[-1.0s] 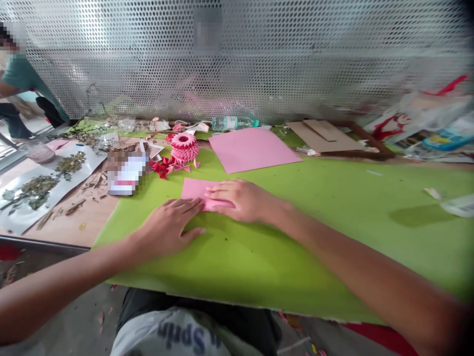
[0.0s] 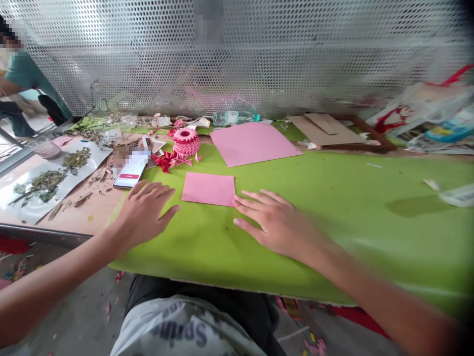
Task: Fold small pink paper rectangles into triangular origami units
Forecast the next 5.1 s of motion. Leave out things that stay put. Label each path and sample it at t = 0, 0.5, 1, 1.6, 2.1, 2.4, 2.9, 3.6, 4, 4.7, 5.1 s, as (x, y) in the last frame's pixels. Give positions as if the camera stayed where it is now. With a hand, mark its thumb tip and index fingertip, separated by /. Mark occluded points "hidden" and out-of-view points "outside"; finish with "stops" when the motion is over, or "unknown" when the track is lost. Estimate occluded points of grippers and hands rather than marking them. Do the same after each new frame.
pink paper piece: (208, 189) (210, 184) (218, 169) (216, 170) (215, 175) (220, 183) (214, 182) (214, 175) (215, 171) stops
left hand: (178, 206)/(178, 193) (210, 198)/(209, 198) (188, 161)/(187, 166) (197, 171)/(198, 176) (208, 187)/(209, 149) (197, 165)/(202, 141) (209, 191)/(212, 164) (198, 167)/(201, 171) (203, 173)/(208, 166) (191, 161)/(196, 155) (196, 166)/(201, 171)
right hand: (237, 220)/(231, 203) (221, 202)/(223, 199) (233, 174)/(230, 178) (237, 169)/(236, 176) (229, 166)/(239, 180) (227, 178)/(237, 189) (221, 188)/(214, 182) (229, 176)/(228, 180) (223, 176)/(222, 179) (232, 169)/(229, 173) (235, 168)/(233, 173)

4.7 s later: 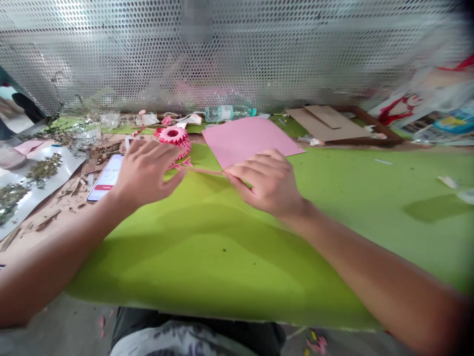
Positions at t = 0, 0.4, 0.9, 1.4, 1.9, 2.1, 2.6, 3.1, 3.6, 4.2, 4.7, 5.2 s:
pink paper piece: (207, 172) (208, 176) (211, 176) (209, 192) (211, 201) (210, 201) (208, 202) (179, 201) (181, 201) (193, 203) (204, 178) (207, 178)
pink paper rectangle: hidden hidden hidden hidden hidden hidden hidden (237, 198) (241, 180) (282, 157) stops
left hand: (178, 167)/(184, 158) (184, 172)/(191, 177) (198, 185)/(198, 148) (177, 200)/(184, 187) (198, 197)/(206, 181) (197, 200)/(206, 181) (204, 198)/(204, 176) (187, 201)/(192, 174) (193, 210)/(199, 180) (200, 228)/(204, 184) (202, 203)/(200, 165) unknown
right hand: (227, 175)/(223, 179) (229, 174)/(227, 178) (221, 176)/(239, 188) (222, 219)/(227, 207) (215, 202)/(206, 176) (215, 200)/(206, 176) (209, 195)/(203, 177) (219, 204)/(213, 172) (223, 191)/(216, 168) (223, 175)/(218, 167) (218, 178)/(219, 183) (227, 192)/(212, 166)

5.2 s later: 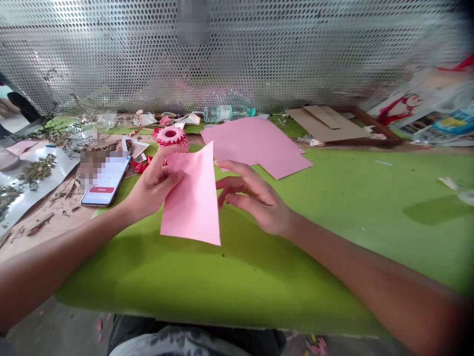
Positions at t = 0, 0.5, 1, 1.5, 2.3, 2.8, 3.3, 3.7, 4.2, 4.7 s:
pink paper piece: (205, 181) (208, 180) (201, 177) (202, 191) (204, 199) (210, 198) (209, 193) (205, 199) stops
right hand: (225, 195)/(210, 168) (225, 188)/(215, 182) (216, 191)/(222, 181) (215, 187)/(213, 176) (209, 190)/(210, 184) (212, 187)/(215, 192) (212, 183)/(216, 188) (211, 188)/(208, 187) (214, 195)/(203, 200) (223, 192)/(202, 195)

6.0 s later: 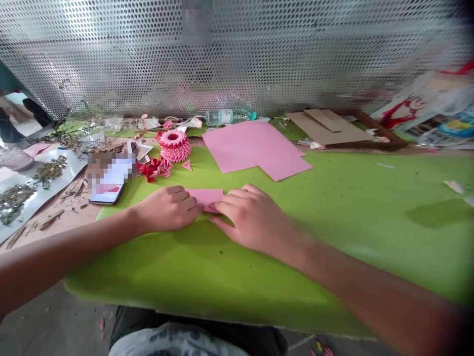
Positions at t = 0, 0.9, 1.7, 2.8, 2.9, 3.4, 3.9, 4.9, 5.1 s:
pink paper piece: (206, 200) (212, 193) (204, 193) (207, 187) (202, 186) (207, 198) (209, 196) (199, 177) (203, 186)
left hand: (198, 209)/(195, 209) (206, 190)/(203, 193) (182, 177)/(181, 186) (201, 196)/(197, 190) (197, 190)/(192, 191) (200, 188)/(199, 193) (202, 191)/(203, 192) (180, 171)/(184, 177) (189, 173)/(192, 173)
right hand: (213, 214)/(212, 211) (217, 194)/(218, 196) (231, 181)/(232, 188) (214, 196)/(216, 197) (217, 190)/(225, 189) (212, 192)/(214, 194) (209, 192)/(212, 195) (235, 169)/(232, 174) (215, 188)/(219, 193)

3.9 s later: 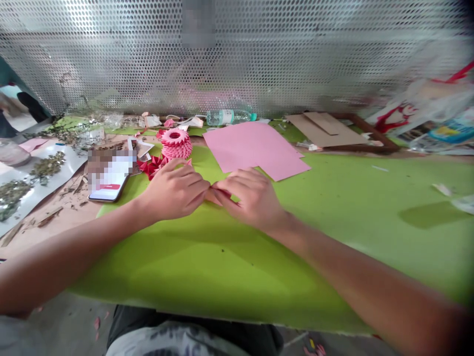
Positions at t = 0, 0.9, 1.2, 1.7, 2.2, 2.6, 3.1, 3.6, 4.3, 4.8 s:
pink paper piece: (210, 195) (201, 176) (205, 185) (209, 173) (204, 193) (205, 194) (205, 193) (204, 192) (189, 190) (191, 190)
small pink paper rectangle: hidden hidden hidden hidden hidden hidden hidden hidden (223, 192) (251, 160)
left hand: (204, 190)/(204, 191) (182, 170)/(186, 176) (191, 172)/(193, 172) (181, 173)/(198, 169) (193, 189)/(201, 182) (195, 191)/(204, 179) (199, 197)/(203, 178) (201, 198)/(201, 177) (188, 195)/(194, 175) (190, 196)/(198, 175)
right hand: (211, 191)/(213, 194) (237, 169)/(234, 174) (217, 187)/(220, 192) (225, 184)/(227, 187) (215, 196)/(206, 178) (214, 196)/(205, 179) (213, 196)/(205, 179) (211, 196)/(205, 179) (214, 198)/(208, 177) (249, 159)/(247, 143)

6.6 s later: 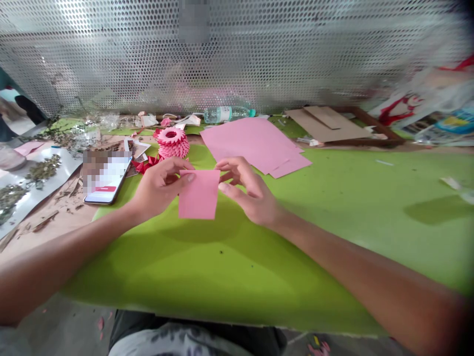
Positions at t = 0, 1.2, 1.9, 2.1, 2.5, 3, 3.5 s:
pink paper piece: (199, 194) (203, 183) (203, 188) (204, 188) (203, 189) (206, 187) (208, 182)
left hand: (193, 175)/(192, 172) (197, 184)/(203, 172) (198, 181)/(200, 177) (198, 182)/(202, 178) (199, 182)/(201, 178) (203, 186)/(201, 169) (204, 194)/(204, 163)
right hand: (217, 182)/(216, 169) (213, 182)/(210, 172) (211, 185)/(210, 179) (211, 184)/(211, 179) (212, 184)/(211, 177) (201, 198)/(203, 205) (203, 193)/(206, 201)

